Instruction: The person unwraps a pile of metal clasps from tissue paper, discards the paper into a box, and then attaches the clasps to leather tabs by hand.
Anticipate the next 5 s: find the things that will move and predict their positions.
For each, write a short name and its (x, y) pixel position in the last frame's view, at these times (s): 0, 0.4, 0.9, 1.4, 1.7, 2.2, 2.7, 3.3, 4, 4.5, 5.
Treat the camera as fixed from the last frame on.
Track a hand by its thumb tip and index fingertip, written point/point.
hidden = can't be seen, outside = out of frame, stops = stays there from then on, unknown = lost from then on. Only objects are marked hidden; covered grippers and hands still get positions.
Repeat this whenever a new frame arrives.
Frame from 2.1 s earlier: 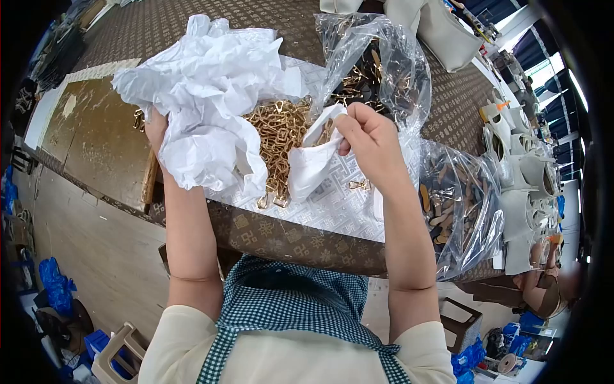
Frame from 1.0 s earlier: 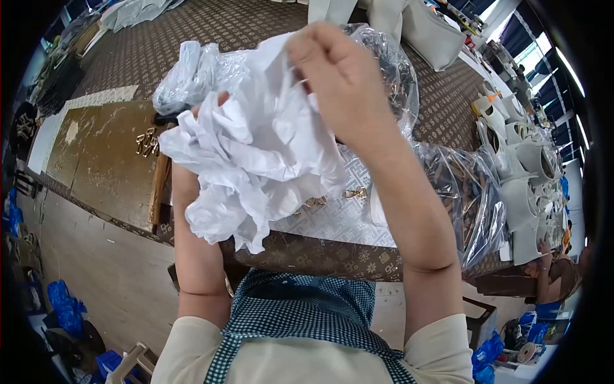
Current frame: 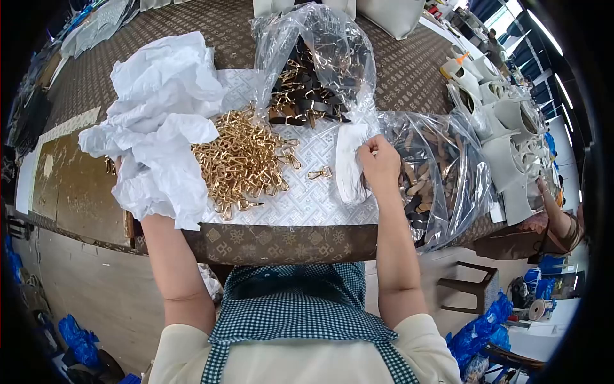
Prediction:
crumpled bunch of white tissue paper: (158, 134) (158, 133) (161, 136) (159, 137) (157, 133) (161, 132) (162, 131) (164, 131) (184, 159) (176, 165) (146, 158)
white tissue paper wrapper: (350, 163) (349, 166) (303, 180) (303, 158) (295, 133) (300, 112) (310, 80) (291, 96) (251, 94) hidden hidden
left hand: (135, 135)/(133, 124) (136, 139)/(130, 129) (133, 142)/(128, 130) (114, 142)/(130, 120) (112, 143)/(129, 125) (116, 142)/(132, 121) (117, 140)/(136, 120) (118, 140)/(140, 118) (143, 132)/(169, 113) (151, 133)/(178, 115) (153, 136)/(175, 116)
right hand: (360, 147)/(368, 146) (351, 152)/(365, 137) (312, 189)/(328, 158) (319, 122)/(318, 124) (320, 92)/(320, 92) (342, 52)/(339, 47) (372, 22)/(365, 9) (340, 41)/(340, 30) (279, 37)/(258, 18) (161, 145)/(160, 87) (168, 209)/(149, 166)

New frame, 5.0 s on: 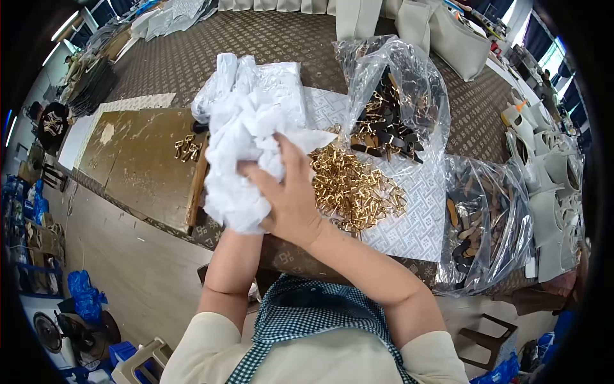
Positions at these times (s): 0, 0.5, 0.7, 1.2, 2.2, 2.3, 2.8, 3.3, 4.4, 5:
crumpled bunch of white tissue paper: (245, 158) (263, 137) (267, 144) (301, 252) (212, 288) (221, 288) (240, 287) stops
clear plastic bag of assembled clasp tabs: (393, 104) (393, 104) (393, 104) (393, 104) (393, 104) (393, 104) (393, 104) (393, 100) (414, 55) (407, 103)
left hand: (244, 137)/(269, 124) (278, 175)/(253, 122) (260, 153)/(256, 129) (299, 250)/(302, 206) (232, 289)/(209, 276) (248, 293)/(227, 281) (230, 279)/(227, 282) (339, 133)/(336, 125) outside (361, 106)/(362, 88)
right hand: (247, 209)/(242, 165) (283, 158)/(293, 122) (271, 188)/(294, 128) (302, 277)/(309, 250) (311, 293)/(306, 291) (311, 294)/(305, 290) (314, 307)/(314, 290) (428, 152)/(450, 128) (501, 84)/(494, 91) (465, 165)/(471, 163)

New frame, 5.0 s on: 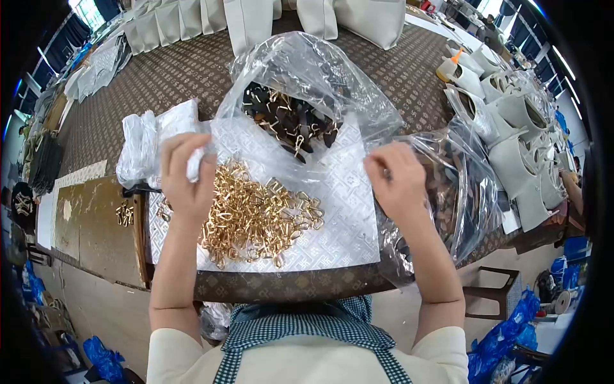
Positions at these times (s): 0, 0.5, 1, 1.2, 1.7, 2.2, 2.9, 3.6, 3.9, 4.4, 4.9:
gold metal clasp: hidden hidden hidden (301, 205) (314, 214) (322, 223) (320, 235) (308, 165) hidden hidden hidden
black leather tab: hidden hidden hidden (344, 215) (320, 221) (325, 225) (327, 240) (303, 159) hidden hidden hidden
gold metal clasp: hidden hidden hidden hidden hidden hidden hidden hidden hidden (321, 217) (328, 228)
black leather tab: hidden hidden hidden hidden hidden hidden hidden hidden (401, 204) (344, 228) (335, 238)
left hand: (212, 153)/(204, 136) (297, 219)/(299, 211) (313, 209)/(314, 204) (302, 201)/(303, 195) (309, 214)/(309, 202) (320, 227)/(319, 220) (312, 229)/(310, 231) (276, 152)/(289, 147) (311, 204)/(318, 196) (312, 218)/(313, 211) (327, 234)/(324, 228)
right hand: (367, 162)/(374, 157) (369, 220)/(372, 215) (390, 209)/(392, 203) (351, 219)/(348, 215) (324, 222)/(323, 222) (328, 226)/(327, 222) (313, 242)/(323, 230) (387, 222)/(390, 218) (402, 209)/(406, 202) (349, 232)/(345, 228) (337, 239)/(333, 225)

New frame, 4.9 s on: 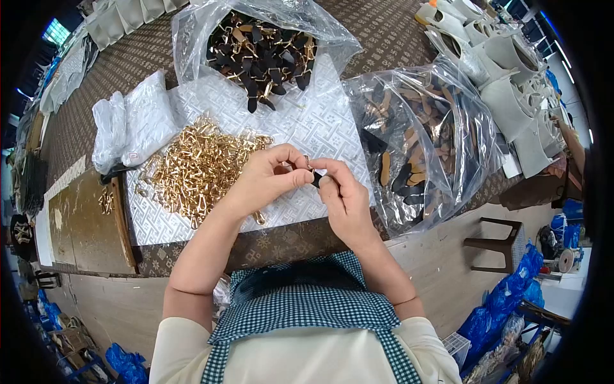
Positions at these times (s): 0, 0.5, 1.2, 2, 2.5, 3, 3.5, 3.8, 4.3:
clear plastic bag of leather tabs: (422, 144) (422, 144) (422, 144) (422, 144) (422, 144) (422, 144) (422, 144) (454, 143) (451, 133)
gold metal clasp: (309, 170) (309, 183) hidden hidden hidden hidden hidden hidden hidden
gold metal clasp: hidden hidden (295, 162) (320, 179) (314, 185) (317, 180) hidden hidden hidden
black leather tab: hidden hidden (398, 167) (328, 183) (328, 192) (317, 180) hidden hidden hidden
left hand: (309, 177)/(306, 171) (306, 176)/(300, 182) (276, 142)/(271, 124) (313, 182)/(314, 174) (307, 184)/(305, 183) (300, 167)/(297, 172) (294, 136)/(293, 111) (411, 185)/(423, 175) (456, 146)/(459, 118)
right hand: (321, 180)/(314, 164) (299, 193)/(311, 177) (384, 160)/(398, 154) (332, 183)/(325, 170) (310, 197)/(316, 174) (310, 189)/(317, 168) (430, 185)/(462, 170) (453, 180)/(453, 174) (445, 175)/(445, 167)

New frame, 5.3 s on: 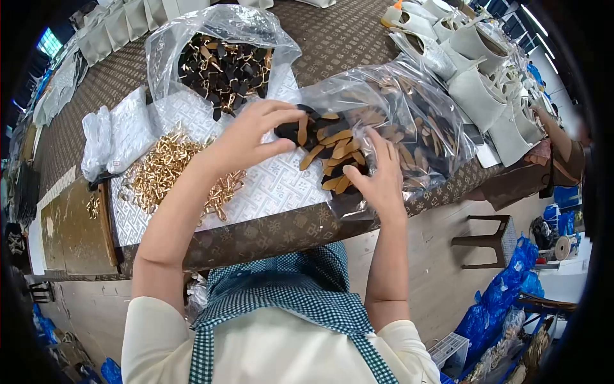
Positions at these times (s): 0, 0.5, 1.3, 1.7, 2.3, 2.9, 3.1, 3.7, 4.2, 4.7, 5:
handful of black and tan leather tabs: (309, 130) (295, 132) stops
gold metal clasp: hidden (221, 212) (233, 165) (247, 176) (257, 188) hidden hidden hidden hidden hidden hidden
black leather tab: (311, 157) (305, 161) (246, 175) (255, 178) (262, 191) hidden hidden hidden hidden hidden hidden
gold metal clasp: hidden hidden hidden hidden hidden hidden hidden (232, 169) (248, 181) (249, 187) (253, 190)
black leather tab: hidden hidden hidden hidden hidden (282, 135) (284, 140) (263, 177) (254, 183) (260, 192) (264, 193)
left hand: (287, 148)/(303, 116) (214, 219)/(223, 208) (225, 160)/(226, 154) (243, 177)/(243, 174) (247, 185)/(245, 186) (206, 123)/(204, 111) (221, 182)/(222, 168) (220, 160)/(221, 157) (234, 176)/(239, 170) (244, 190)/(244, 184) (247, 186)/(245, 188)
right hand: (350, 168)/(370, 133) (314, 162)/(308, 154) (252, 175)/(250, 174) (257, 181)/(251, 162) (245, 197)/(259, 184) (296, 136)/(284, 121) (298, 140)/(291, 129) (269, 178)/(268, 177) (258, 182)/(259, 185) (247, 196)/(248, 176) (250, 198)/(254, 182)

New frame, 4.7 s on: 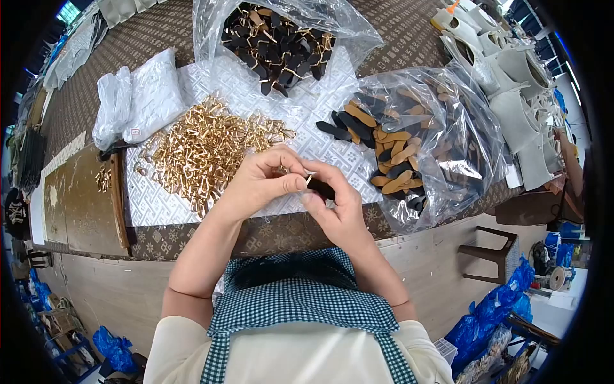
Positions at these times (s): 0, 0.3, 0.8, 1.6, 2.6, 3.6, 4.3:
gold metal clasp: hidden hidden hidden (285, 159) (296, 169) (307, 181) hidden
black leather tab: hidden hidden (330, 130) (331, 135) (316, 177) (317, 188) hidden
left hand: (303, 184)/(302, 177) (304, 179)/(301, 179) (297, 166)/(293, 171) (281, 172)/(276, 163) (300, 167)/(292, 157) (301, 168)/(295, 174) (254, 82)/(238, 52)
right hand: (304, 191)/(308, 168) (304, 192)/(311, 174) (299, 190)/(312, 169) (333, 136)/(337, 131) (316, 178)/(321, 171) (303, 189)/(314, 173) (366, 161)/(366, 147)

